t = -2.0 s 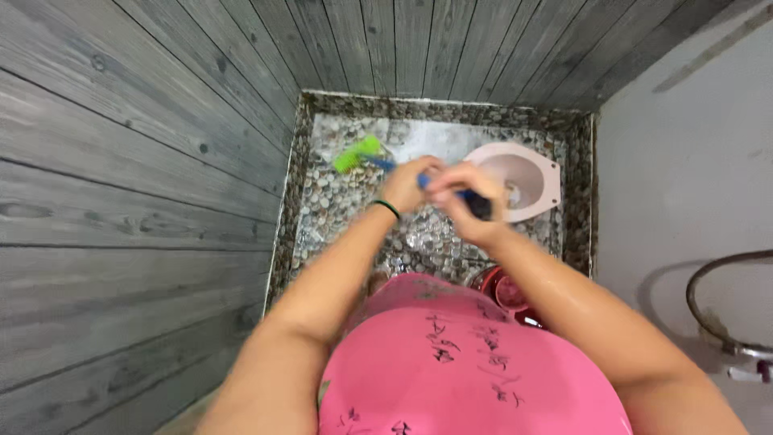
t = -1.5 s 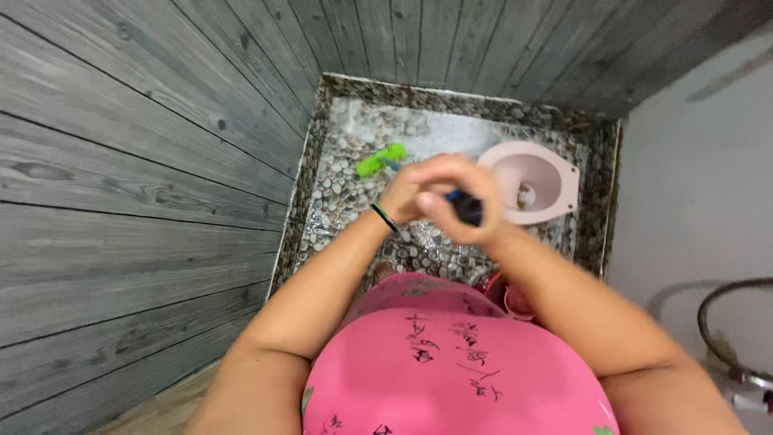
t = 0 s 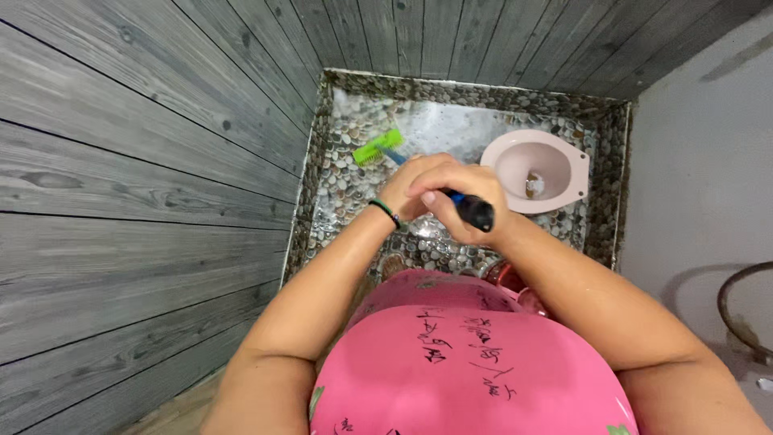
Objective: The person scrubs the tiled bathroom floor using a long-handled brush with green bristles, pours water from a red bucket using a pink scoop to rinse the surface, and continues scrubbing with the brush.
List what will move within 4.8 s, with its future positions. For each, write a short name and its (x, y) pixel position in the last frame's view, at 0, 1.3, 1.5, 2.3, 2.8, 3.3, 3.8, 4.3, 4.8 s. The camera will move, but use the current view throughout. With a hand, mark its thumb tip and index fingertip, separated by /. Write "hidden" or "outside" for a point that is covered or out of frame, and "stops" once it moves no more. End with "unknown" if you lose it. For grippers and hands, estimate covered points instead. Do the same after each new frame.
long blue-handled brush with green head: (396, 157) (413, 137) (415, 166) (598, 131) (454, 138) (401, 173) (390, 168) (395, 177) (407, 156)
left hand: (444, 190)/(449, 178) (465, 182)/(469, 161) (484, 200)/(495, 178) (624, 189)/(634, 176) (508, 188)/(508, 159) (460, 195)/(465, 180) (439, 195)/(440, 178) (457, 198)/(451, 183) (471, 188)/(470, 172)
right hand: (430, 198)/(420, 198) (454, 201)/(445, 194) (481, 199)/(478, 195) (611, 206)/(617, 197) (513, 197)/(508, 192) (467, 208)/(464, 185) (430, 213)/(426, 206) (452, 208)/(457, 169) (479, 190)/(487, 151)

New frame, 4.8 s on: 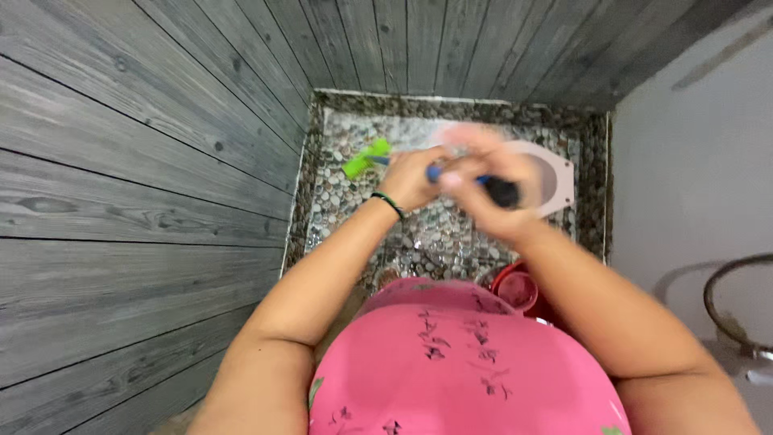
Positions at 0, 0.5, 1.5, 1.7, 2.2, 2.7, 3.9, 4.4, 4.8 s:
long blue-handled brush with green head: (382, 160) (373, 141) (416, 147) (458, 171) (387, 143) (415, 150) (288, 170) (292, 173) (278, 190)
left hand: (450, 186)/(447, 170) (418, 182)/(418, 160) (488, 197)/(494, 162) (519, 208)/(536, 181) (446, 184)/(446, 160) (481, 165)/(491, 150) (324, 186)/(320, 184) (329, 194)/(325, 194) (325, 206)/(324, 199)
right hand: (451, 183)/(454, 145) (421, 191)/(405, 168) (493, 198)/(488, 191) (522, 214)/(519, 210) (447, 204)/(434, 198) (503, 169)/(495, 165) (278, 240)/(268, 240) (299, 247)/(283, 248) (251, 265)/(234, 265)

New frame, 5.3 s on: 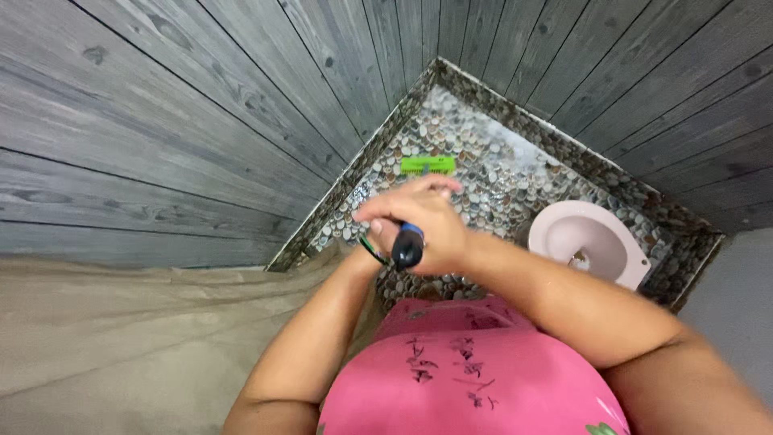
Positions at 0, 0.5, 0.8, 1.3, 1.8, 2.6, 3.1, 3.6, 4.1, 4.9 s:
long blue-handled brush with green head: (426, 172) (444, 186) (439, 152) (417, 154) (422, 133) (438, 146) (426, 149) (461, 157) (481, 178) (681, 236)
left hand: (436, 202)/(442, 196) (440, 214)/(458, 211) (437, 176)/(454, 167) (432, 189)/(435, 182) (406, 155)/(422, 142) (435, 178)/(439, 169) (439, 180)/(440, 173) (476, 188)/(474, 182) (505, 218)/(513, 207) (669, 277)/(688, 269)
right hand: (386, 228)/(374, 220) (390, 238)/(376, 231) (385, 215)/(372, 205) (379, 234)/(363, 219) (352, 196)/(339, 185) (371, 206)/(361, 198) (391, 217)/(380, 211) (424, 223)/(417, 218) (486, 231)/(480, 225) (748, 350)/(755, 345)

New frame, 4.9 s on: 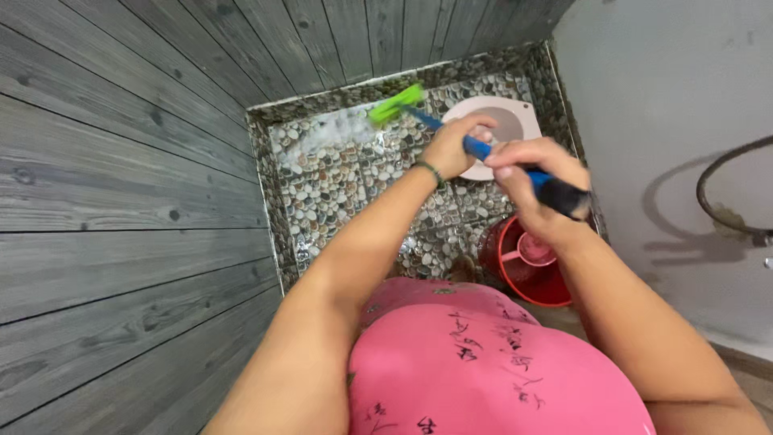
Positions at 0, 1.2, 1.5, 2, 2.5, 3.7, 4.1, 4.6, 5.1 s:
long blue-handled brush with green head: (432, 123) (292, 234) (263, 220) (346, 164) (366, 173) (203, 204) (222, 165) stops
left hand: (482, 146)/(488, 130) (351, 236)/(345, 217) (325, 230)/(314, 212) (383, 182)/(390, 172) (403, 189)/(412, 168) (181, 177)/(171, 176) (186, 201)/(197, 210) (376, 182)/(361, 165) (463, 233)/(459, 214)
right hand: (496, 174)/(492, 168) (325, 261)/(318, 261) (304, 275)/(294, 278) (380, 245)/(367, 247) (428, 221)/(419, 225) (184, 212)/(162, 171) (245, 204)/(239, 173) (416, 222)/(419, 207) (489, 276)/(492, 270)

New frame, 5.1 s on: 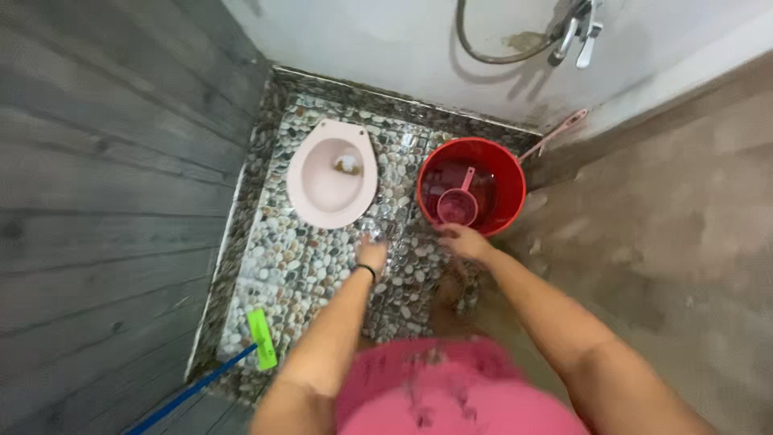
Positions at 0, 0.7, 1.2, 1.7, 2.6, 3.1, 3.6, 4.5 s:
pink plastic water scoop: (457, 207) (457, 207) (451, 153) (439, 127) (447, 92) (461, 147) (442, 103) (263, 150)
left hand: (387, 239)/(369, 230) (447, 196)/(448, 189) (446, 202)/(444, 197) (431, 188)/(427, 182) (410, 164)/(404, 151) (444, 200)/(450, 180) (403, 192)/(396, 186) (269, 220)/(284, 210)
right hand: (441, 244)/(440, 232) (461, 193)/(464, 178) (460, 214)/(468, 217) (466, 200)/(467, 209) (442, 185)/(447, 174) (469, 210)/(473, 206) (447, 194)/(450, 189) (316, 195)/(303, 208)

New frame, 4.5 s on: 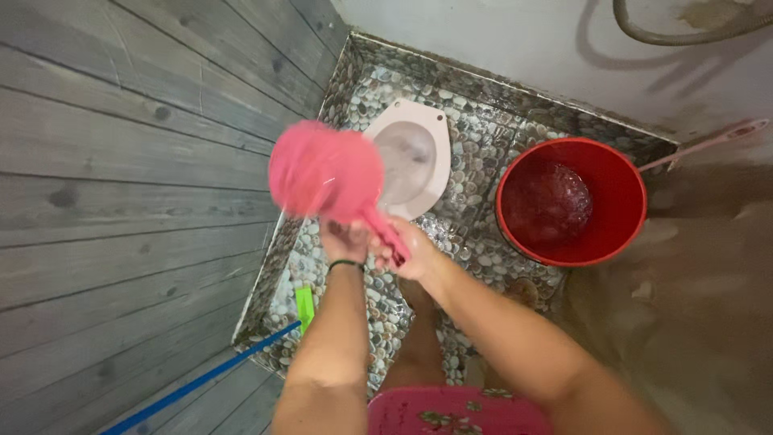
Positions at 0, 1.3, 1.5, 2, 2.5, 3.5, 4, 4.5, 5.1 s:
pink plastic water scoop: (326, 173) (538, 203) (540, 193) (550, 50) (588, 107) (555, 178) (690, 39) outside (670, 188)
left hand: (324, 214)/(342, 205) (535, 237)/(536, 223) (522, 240)/(523, 241) (484, 93)/(475, 84) (506, 121)/(497, 114) (505, 202)/(515, 198) (502, 113)/(518, 109) (598, 24)/(623, 10) (550, 166)/(548, 161)
right hand: (381, 209)/(362, 221) (544, 225)/(540, 234) (559, 224)/(547, 238) (500, 148)/(517, 116) (530, 185)/(548, 166) (569, 216)/(561, 217) (660, 147)/(631, 128) outside/(754, 33) (664, 186)/(639, 190)

